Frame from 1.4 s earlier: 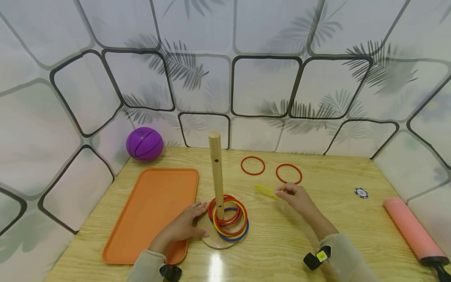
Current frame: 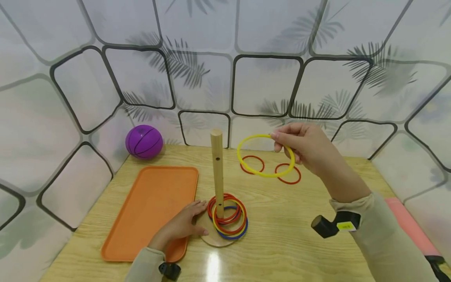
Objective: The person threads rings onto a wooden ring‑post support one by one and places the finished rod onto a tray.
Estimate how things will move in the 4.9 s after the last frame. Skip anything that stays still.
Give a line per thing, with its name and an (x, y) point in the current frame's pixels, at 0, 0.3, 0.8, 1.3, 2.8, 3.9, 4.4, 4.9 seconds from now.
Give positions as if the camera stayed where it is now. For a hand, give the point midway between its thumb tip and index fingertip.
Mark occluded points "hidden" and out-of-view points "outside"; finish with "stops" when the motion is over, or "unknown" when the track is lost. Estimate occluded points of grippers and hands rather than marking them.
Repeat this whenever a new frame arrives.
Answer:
yellow plastic ring: (266, 156) (240, 144) (217, 159) (222, 184) (229, 218) stops
right hand: (270, 138) (248, 127) (226, 140) (230, 165) (253, 201) (288, 179) (284, 182) (283, 184)

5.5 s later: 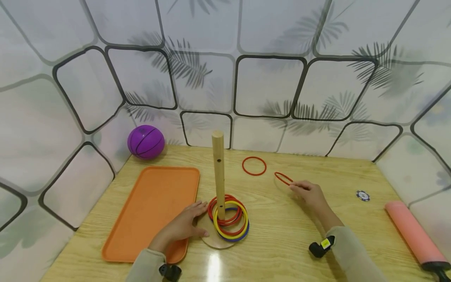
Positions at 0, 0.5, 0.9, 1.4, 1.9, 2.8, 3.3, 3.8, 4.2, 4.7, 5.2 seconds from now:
red plastic ring: (285, 179) (276, 186) (270, 185) (266, 171) (245, 148) (227, 180) (230, 204) (232, 217) stops
right hand: (289, 185) (288, 177) (280, 171) (276, 155) (258, 131) (239, 163) (239, 190) (240, 202) (251, 204) (268, 195) (267, 184)

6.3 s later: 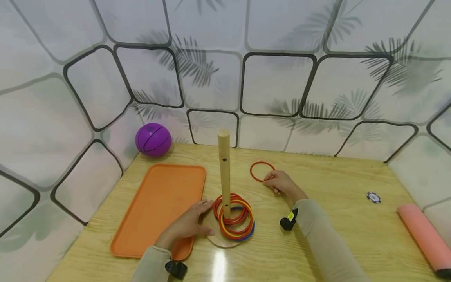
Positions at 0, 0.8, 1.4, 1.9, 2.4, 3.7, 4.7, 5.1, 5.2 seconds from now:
red plastic ring: (263, 172) (267, 181) (273, 189) (270, 176) (259, 149) (227, 186) (237, 216) stops
right hand: (263, 182) (270, 187) (278, 179) (279, 163) (267, 134) (237, 171) (249, 203) (258, 198) (258, 196)

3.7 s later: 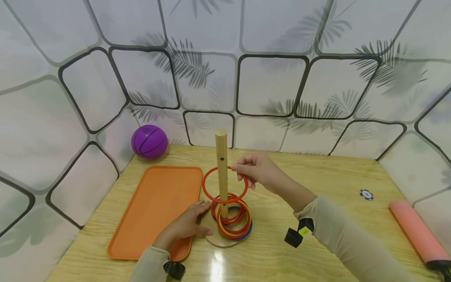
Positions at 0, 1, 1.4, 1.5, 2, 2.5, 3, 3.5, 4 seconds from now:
yellow plastic ring: (234, 219) (234, 219) hidden hidden hidden hidden hidden hidden (251, 218)
red plastic ring: (225, 185) (235, 215) (234, 218) (234, 218) (234, 218) (234, 218) (234, 218) (234, 218) (251, 218)
wooden ring post with round base and stacked rings: (223, 194) (223, 194) (223, 194) (223, 194) (223, 194) (223, 194) (223, 194) (224, 194) (242, 191)
orange plastic tray: (160, 210) (160, 210) (160, 210) (160, 210) (160, 210) (160, 210) (160, 210) (161, 211) (175, 211)
right hand: (234, 170) (246, 202) (255, 197) (255, 195) (244, 187) (222, 186) (220, 187) (221, 187) (240, 183)

